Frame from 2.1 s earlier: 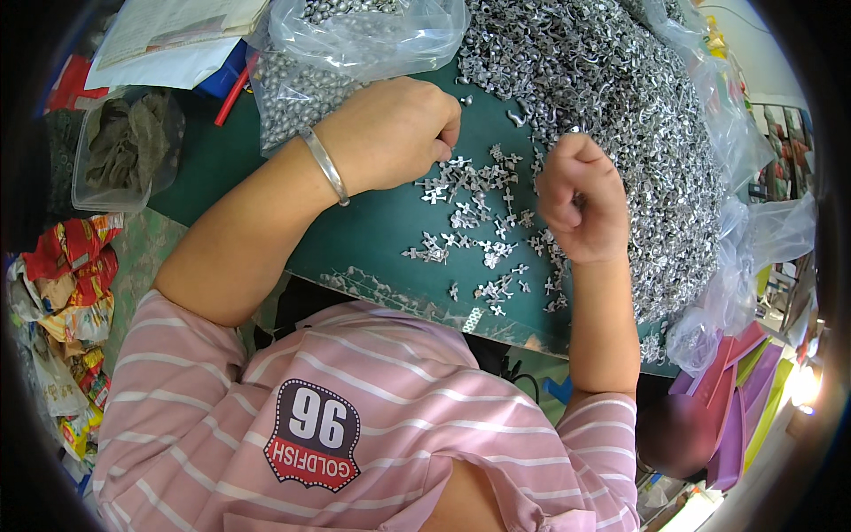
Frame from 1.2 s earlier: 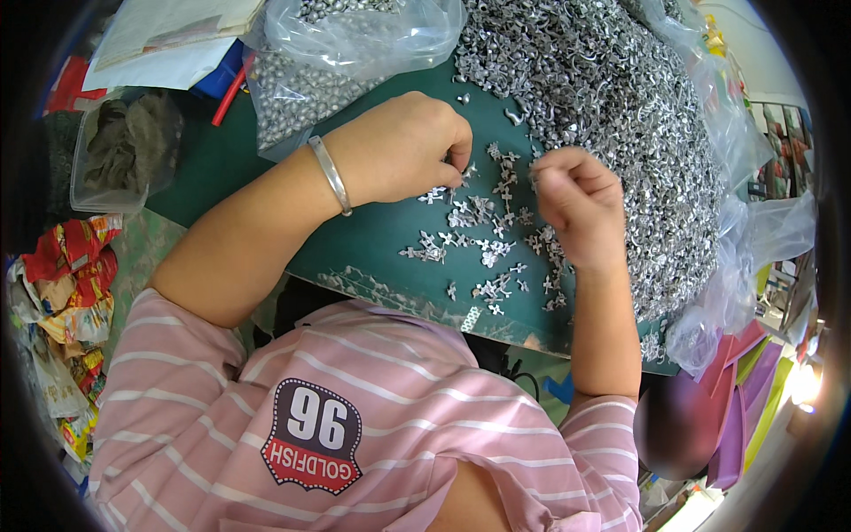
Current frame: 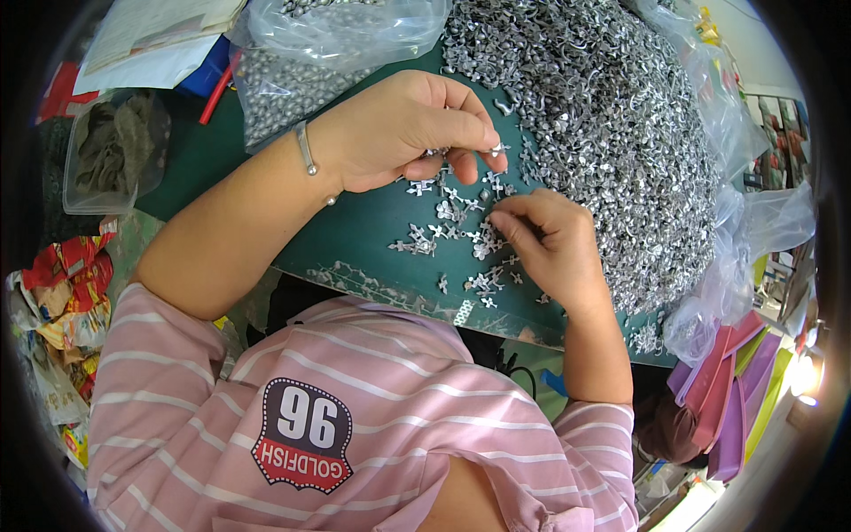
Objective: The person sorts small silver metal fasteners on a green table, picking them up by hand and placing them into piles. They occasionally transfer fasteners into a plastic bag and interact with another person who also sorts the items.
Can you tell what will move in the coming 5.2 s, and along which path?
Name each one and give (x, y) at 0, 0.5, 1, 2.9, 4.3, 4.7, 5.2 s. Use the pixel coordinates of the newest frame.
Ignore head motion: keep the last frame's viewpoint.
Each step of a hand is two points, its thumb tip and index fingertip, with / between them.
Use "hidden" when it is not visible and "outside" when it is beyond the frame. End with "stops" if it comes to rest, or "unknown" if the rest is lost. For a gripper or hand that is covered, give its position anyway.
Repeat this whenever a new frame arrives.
handful of silver metal fasteners: (436, 152) (445, 130) (453, 112) hidden hidden hidden hidden
left hand: (492, 140)/(487, 145) (469, 169)/(469, 159) (447, 50)/(498, 87) (427, 60)/(467, 81) (531, 270)/(543, 267) (537, 292)/(553, 282) (545, 244)/(549, 237)
right hand: (499, 219)/(503, 209) (542, 178)/(542, 171) (565, 150)/(539, 158) outside (533, 310)/(549, 302) (556, 308)/(562, 302) (570, 287)/(578, 283)

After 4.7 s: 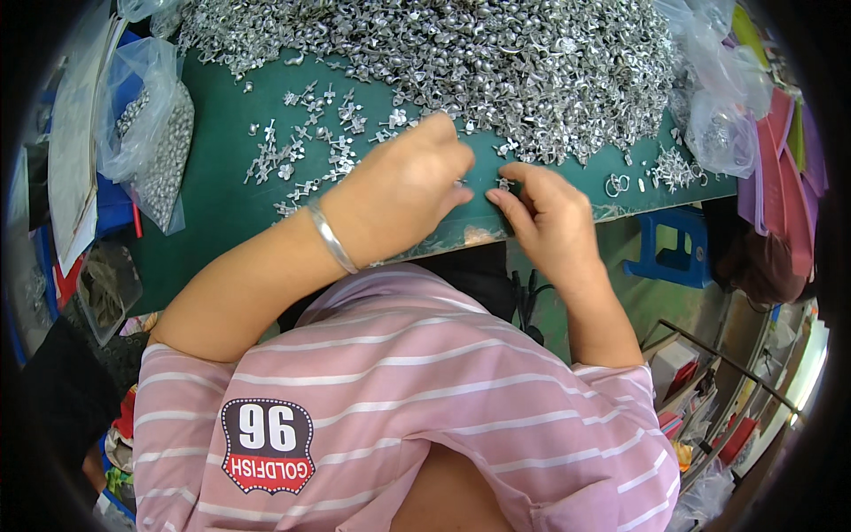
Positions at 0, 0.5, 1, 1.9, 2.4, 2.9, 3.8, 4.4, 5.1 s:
left hand: (454, 185)/(462, 164) (416, 133)/(417, 124) (408, 163)/(407, 151) (425, 125)/(419, 111) (415, 136)/(410, 128) (376, 110)/(380, 105) (373, 126)/(366, 123) (359, 85)/(360, 79) (341, 78)/(338, 72)
right hand: (508, 190)/(514, 179) (507, 158)/(510, 147) (502, 161)/(507, 155) (474, 146)/(475, 133) (477, 125)/(470, 119) (462, 132)/(464, 120) (482, 124)/(478, 125) (430, 111)/(420, 106) (479, 66)/(470, 47)

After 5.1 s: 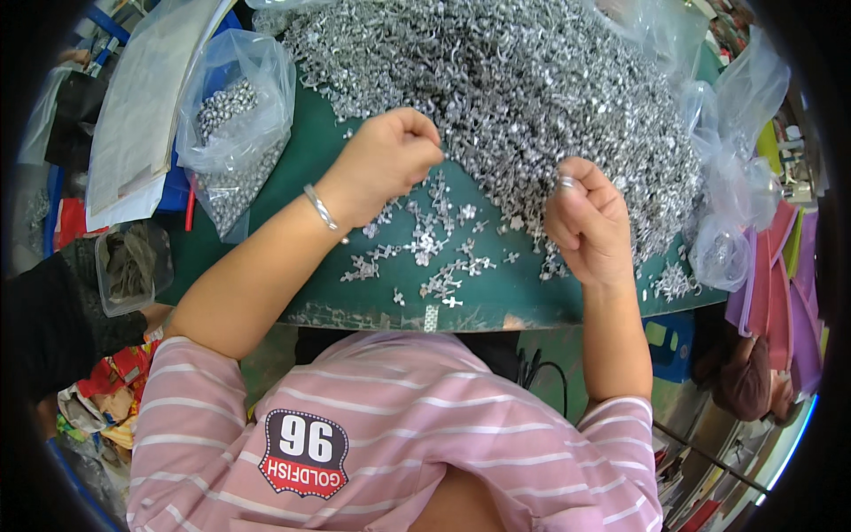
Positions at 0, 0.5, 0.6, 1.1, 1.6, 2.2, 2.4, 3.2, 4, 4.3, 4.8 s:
left hand: (441, 163)/(439, 157) (482, 156)/(481, 145) (474, 150)/(469, 143) (452, 134)/(460, 136) (480, 152)/(475, 137) (467, 134)/(473, 133) (478, 132)/(481, 132) (479, 122)/(472, 129) (472, 153)/(463, 150) stops
right hand: (556, 193)/(553, 175) (519, 152)/(522, 153) (518, 150)/(522, 147) (566, 136)/(562, 128) (506, 144)/(495, 128) (521, 148)/(525, 141) (522, 146)/(527, 143) (529, 118)/(526, 112) (571, 120)/(564, 122) (533, 131)/(543, 137) (577, 113)/(567, 114)

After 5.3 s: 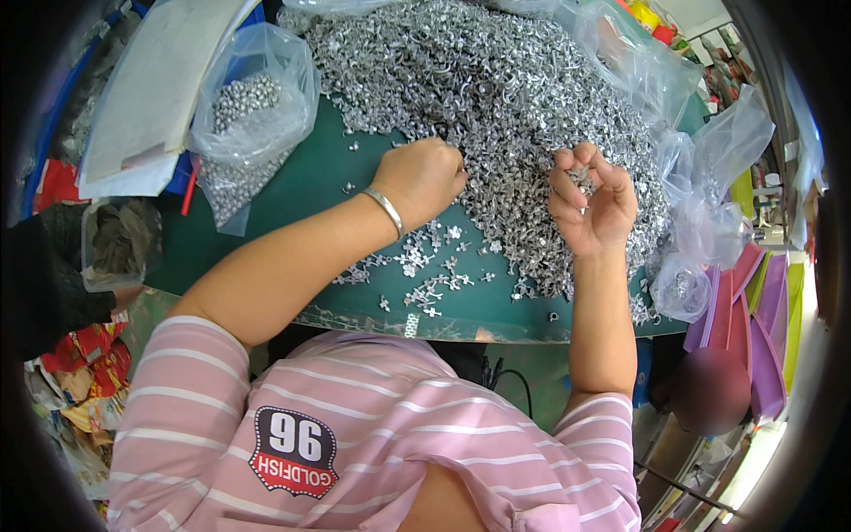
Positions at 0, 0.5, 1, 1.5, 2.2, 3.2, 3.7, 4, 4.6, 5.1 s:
handful of silver metal fasteners: (581, 182) (509, 201) (571, 6) hidden hidden hidden hidden hidden hidden hidden
few small silver fasteners: hidden hidden hidden hidden hidden hidden hidden (402, 261) (420, 219) hidden
left hand: (459, 176)/(450, 173) (459, 133)/(464, 121) (380, 151)/(389, 138) (320, 187)/(327, 177) (380, 229)/(385, 219) (377, 254)/(383, 248) (411, 288)/(420, 278) (419, 271)/(420, 259) (423, 215)/(436, 212) (468, 227)/(485, 168)
right hand: (592, 162)/(585, 156) (489, 163)/(474, 175) outside outside (472, 253)/(468, 241) (490, 268)/(496, 255) (495, 255)/(498, 246) (513, 257)/(514, 253) (501, 283)/(501, 274) (516, 224)/(495, 218)

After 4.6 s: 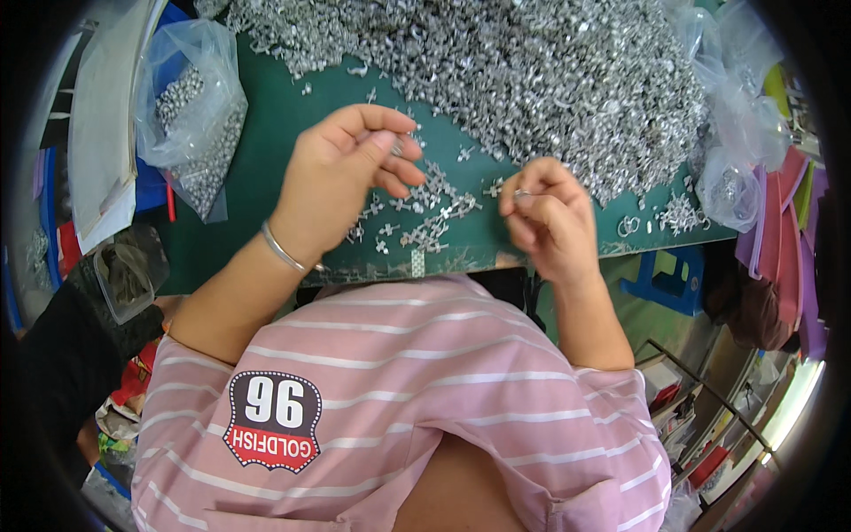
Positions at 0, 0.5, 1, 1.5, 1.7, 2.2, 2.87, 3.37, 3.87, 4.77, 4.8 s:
bunch of silver cross-shaped fasteners: hidden hidden hidden hidden hidden hidden (432, 301) (419, 290) stops
left hand: (397, 141)/(414, 133) (445, 144)/(448, 68) (285, 154)/(296, 129) (369, 197)/(389, 161) (406, 183)/(422, 162) (426, 185)/(429, 170) (442, 272)/(475, 285) (422, 261)/(459, 263) (420, 251)/(462, 262) (422, 246)/(444, 253) (421, 247)/(444, 254)
right hand: (515, 201)/(513, 190) (516, 127)/(488, 124) outside (503, 201)/(501, 188) (508, 202)/(505, 189) (501, 205)/(502, 193) (504, 214)/(504, 205) (460, 282)/(445, 263) (458, 234)/(455, 223) (421, 237)/(404, 235) (421, 236)/(404, 235)

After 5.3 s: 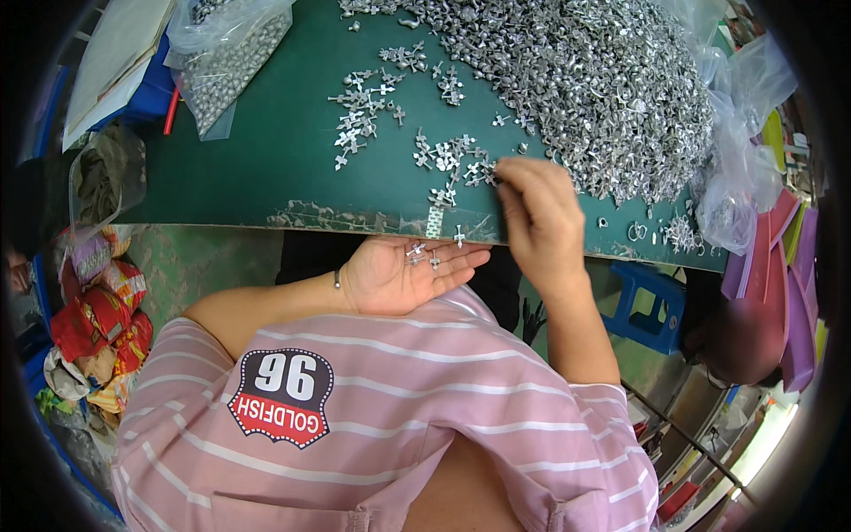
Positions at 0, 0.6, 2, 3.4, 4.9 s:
left hand: (430, 218)/(472, 235) (416, 215)/(460, 226) (426, 218)/(467, 223) (419, 211)/(453, 216) (426, 212)/(465, 222)
right hand: (517, 187)/(515, 171) (464, 271)/(456, 256) (482, 235)/(470, 212) (450, 267)/(442, 248) (409, 171)/(382, 149)

